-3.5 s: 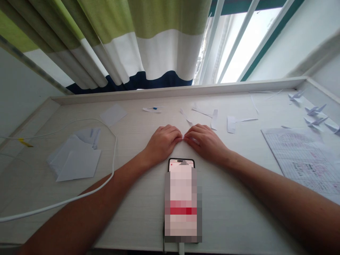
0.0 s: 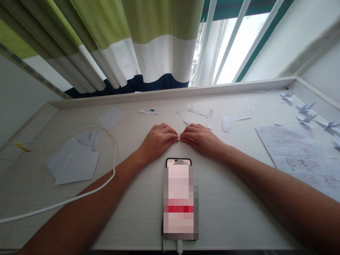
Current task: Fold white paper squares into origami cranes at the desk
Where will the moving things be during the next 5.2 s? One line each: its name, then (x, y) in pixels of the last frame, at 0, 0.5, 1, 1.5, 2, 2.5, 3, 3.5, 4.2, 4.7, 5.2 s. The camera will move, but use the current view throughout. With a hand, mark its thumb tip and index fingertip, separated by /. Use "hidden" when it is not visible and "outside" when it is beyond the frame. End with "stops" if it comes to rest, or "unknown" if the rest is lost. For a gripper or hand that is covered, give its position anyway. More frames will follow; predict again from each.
small white origami paper: (179, 139) (179, 137) (180, 137) (181, 137) (179, 135) (179, 133) (179, 134) (179, 134) (179, 134) (183, 127) (180, 129)
left hand: (178, 138)/(179, 140) (178, 136)/(178, 138) (178, 135)/(178, 136) (178, 135)/(178, 136) (177, 135)/(177, 136) (177, 135)/(177, 132) (176, 135)/(176, 133) (177, 134)/(177, 133) (178, 135)/(178, 135) (183, 131)/(180, 128) (183, 133)/(182, 131)
right hand: (182, 139)/(180, 141) (184, 135)/(180, 130) (183, 133)/(182, 129) (183, 133)/(181, 130) (180, 136)/(179, 132) (181, 135)/(180, 133) (181, 135)/(180, 134) (180, 136)/(180, 134) (183, 134)/(179, 134) (182, 132)/(182, 133) (182, 130)/(181, 131)

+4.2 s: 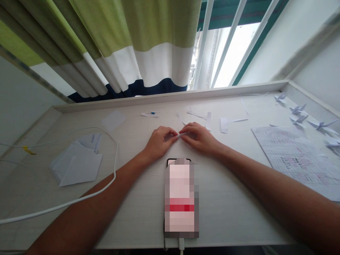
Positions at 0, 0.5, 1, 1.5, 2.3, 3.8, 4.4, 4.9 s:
small white origami paper: (178, 135) (182, 129) (180, 131) stops
left hand: (178, 137)/(178, 136) (183, 132)/(180, 130) (182, 135)/(181, 133) (180, 133)/(179, 133) (178, 132)/(179, 132) (180, 133)/(179, 131) (181, 133)/(177, 129) (186, 137)/(180, 137)

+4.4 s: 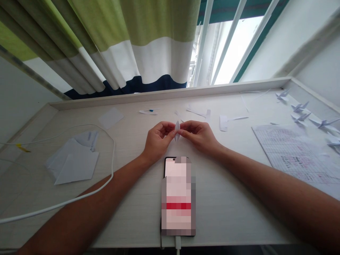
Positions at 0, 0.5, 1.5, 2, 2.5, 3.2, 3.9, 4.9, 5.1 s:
left hand: (179, 130)/(175, 127) (184, 135)/(178, 135) (183, 134)/(179, 136) (182, 136)/(179, 135) (179, 131)/(179, 137) (179, 130)/(178, 132) (181, 137)/(183, 132) (182, 135)/(183, 135) (182, 135)/(182, 136)
right hand: (177, 131)/(177, 129) (178, 130)/(180, 131) (179, 133)/(174, 128) (179, 136)/(175, 136) (180, 138)/(177, 139) (177, 133)/(179, 135) (180, 130)/(182, 132) (179, 132)/(181, 132) (179, 133)/(180, 132)

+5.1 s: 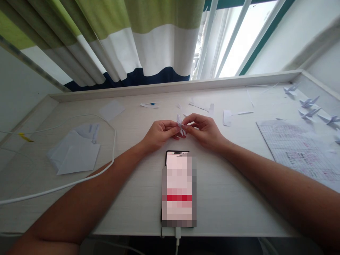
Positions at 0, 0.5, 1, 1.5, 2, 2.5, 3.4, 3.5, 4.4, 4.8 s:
left hand: (185, 128)/(184, 129) (181, 127)/(182, 130) (186, 129)/(181, 131) (185, 129)/(181, 131) (185, 129)/(183, 131) (185, 128)/(180, 124) (184, 127)/(178, 123) (183, 127)/(178, 121) (185, 128)/(179, 124) (183, 127)/(181, 121)
right hand: (181, 126)/(182, 126) (185, 129)/(178, 130) (182, 127)/(182, 124) (180, 129)/(182, 125) (182, 126)/(181, 121) (184, 124)/(184, 120) (182, 125)/(185, 120) (182, 125)/(185, 121) (181, 126)/(184, 117) (180, 126)/(181, 123)

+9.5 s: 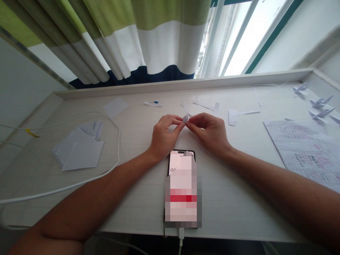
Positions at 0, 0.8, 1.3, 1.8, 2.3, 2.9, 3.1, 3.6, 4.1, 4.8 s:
small white origami paper: (185, 119) (186, 120) (185, 121) (185, 121) (183, 118) (185, 119) (185, 120) (188, 127) (190, 127) (192, 127)
left hand: (185, 123)/(184, 126) (190, 125)/(184, 121) (191, 126)/(186, 126) (190, 123)/(185, 125) (185, 122)/(182, 122) (189, 123)/(185, 124) (188, 122)/(184, 124) (190, 128)/(189, 129) (190, 129)/(189, 128) (190, 131)/(194, 129)
right hand: (184, 122)/(190, 123) (185, 123)/(186, 124) (186, 122)/(186, 116) (188, 124)/(181, 120) (186, 130)/(180, 131) (185, 123)/(188, 124) (186, 123)/(188, 127) (188, 123)/(189, 127) (191, 122)/(192, 127) (187, 121)/(191, 127)

